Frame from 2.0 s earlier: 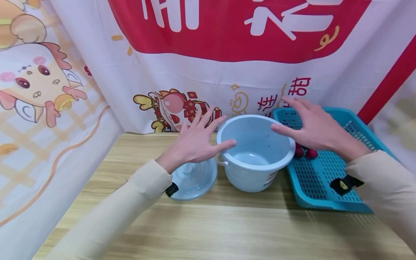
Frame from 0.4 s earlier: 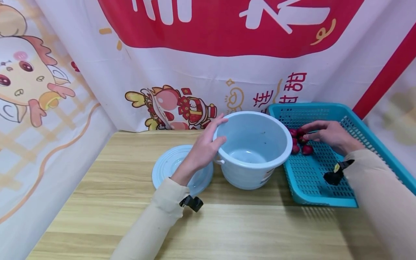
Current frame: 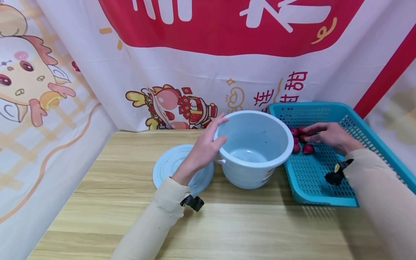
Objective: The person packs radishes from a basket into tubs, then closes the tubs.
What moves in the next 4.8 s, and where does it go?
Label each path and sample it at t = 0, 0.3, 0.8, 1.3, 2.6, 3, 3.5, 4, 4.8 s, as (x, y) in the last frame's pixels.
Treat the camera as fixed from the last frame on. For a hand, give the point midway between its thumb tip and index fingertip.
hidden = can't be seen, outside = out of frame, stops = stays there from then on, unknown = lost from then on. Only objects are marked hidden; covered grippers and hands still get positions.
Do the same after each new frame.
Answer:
red radish: (304, 139) (303, 138) (301, 138) (300, 132) (287, 112) (274, 115) (262, 125) (258, 131) (256, 135)
right hand: (301, 134) (301, 137) (298, 137) (296, 128) (286, 109) (274, 113) (258, 124) (255, 131) (252, 136)

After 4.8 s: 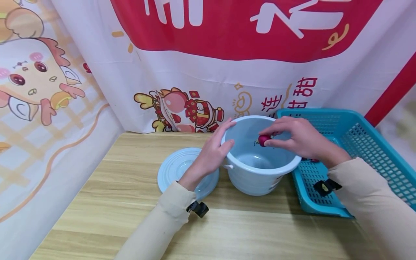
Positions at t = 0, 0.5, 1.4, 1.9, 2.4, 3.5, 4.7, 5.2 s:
red radish: (264, 140) (264, 140) (246, 158) stops
red radish: (309, 148) (309, 148) (309, 148) (309, 148) (309, 148) (310, 147) (309, 136) (307, 125)
right hand: (259, 141) (259, 140) (265, 135) (293, 116) (298, 123) (306, 143) (306, 133) (304, 122)

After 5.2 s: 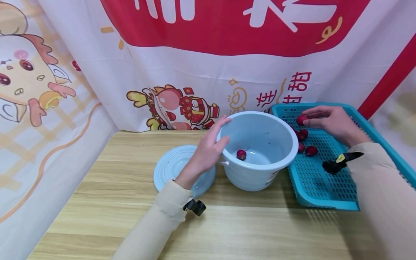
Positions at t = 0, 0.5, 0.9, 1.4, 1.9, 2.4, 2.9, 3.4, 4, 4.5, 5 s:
red radish: (302, 120) (298, 111) (293, 108) (278, 114) (265, 124) (264, 125) (265, 126) (264, 129) (263, 161) stops
right hand: (299, 117) (297, 107) (293, 105) (278, 112) (263, 121) (261, 123) (261, 124) (260, 126) (262, 129) (262, 128) (281, 116)

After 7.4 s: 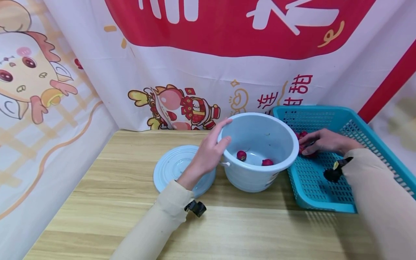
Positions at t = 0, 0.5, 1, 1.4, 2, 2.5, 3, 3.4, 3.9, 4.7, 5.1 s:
red radish: (302, 149) (302, 145) (297, 129) (297, 118) (289, 115) (276, 120) (267, 126) (266, 127) (266, 129) (256, 153) (256, 153)
right hand: (296, 146) (295, 144) (293, 127) (294, 116) (288, 113) (272, 119) (263, 124) (263, 126) (262, 128) stops

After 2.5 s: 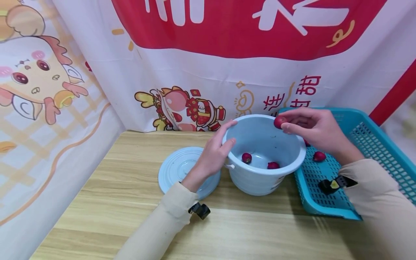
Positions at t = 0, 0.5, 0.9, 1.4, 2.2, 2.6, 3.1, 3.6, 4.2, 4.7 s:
red radish: (280, 122) (271, 128) (270, 129) (270, 131) (258, 155) stops
right hand: (277, 121) (269, 126) (268, 128) (268, 130) (267, 134) (268, 133) (272, 130) (292, 119) (305, 116) (310, 124)

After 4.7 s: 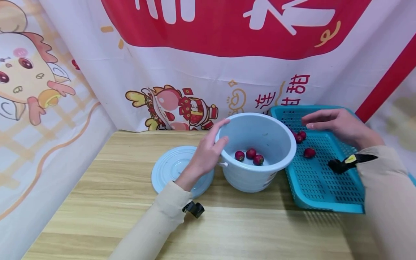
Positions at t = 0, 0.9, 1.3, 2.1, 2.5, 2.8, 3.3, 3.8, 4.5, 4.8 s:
red radish: (309, 153) (309, 152) (309, 152) (304, 133) (302, 123) (304, 115) (300, 110) (283, 114) (263, 129) (261, 132)
right hand: (300, 122) (303, 148) (303, 149) (299, 131) (297, 122) (301, 114) (298, 109) (279, 113) (260, 129) (258, 133)

